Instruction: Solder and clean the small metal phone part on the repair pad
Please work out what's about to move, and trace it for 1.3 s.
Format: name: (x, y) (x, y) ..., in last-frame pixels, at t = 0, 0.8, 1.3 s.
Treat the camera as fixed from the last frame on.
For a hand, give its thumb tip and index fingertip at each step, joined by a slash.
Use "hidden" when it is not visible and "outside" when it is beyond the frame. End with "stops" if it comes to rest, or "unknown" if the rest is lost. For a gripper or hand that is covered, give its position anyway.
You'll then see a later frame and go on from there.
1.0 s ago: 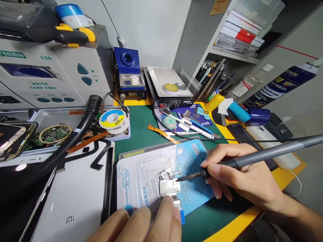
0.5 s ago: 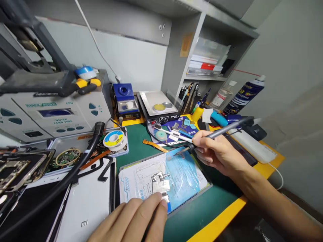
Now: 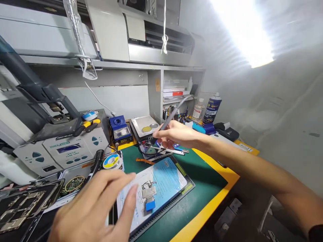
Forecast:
dark gray soldering iron: (169, 120) (121, 125) (92, 140)
left hand: (131, 178)/(136, 169) (125, 136)/(123, 136) (110, 145)/(107, 142)
right hand: (152, 138)/(159, 141) (169, 162)/(174, 166) (164, 158)/(168, 155)

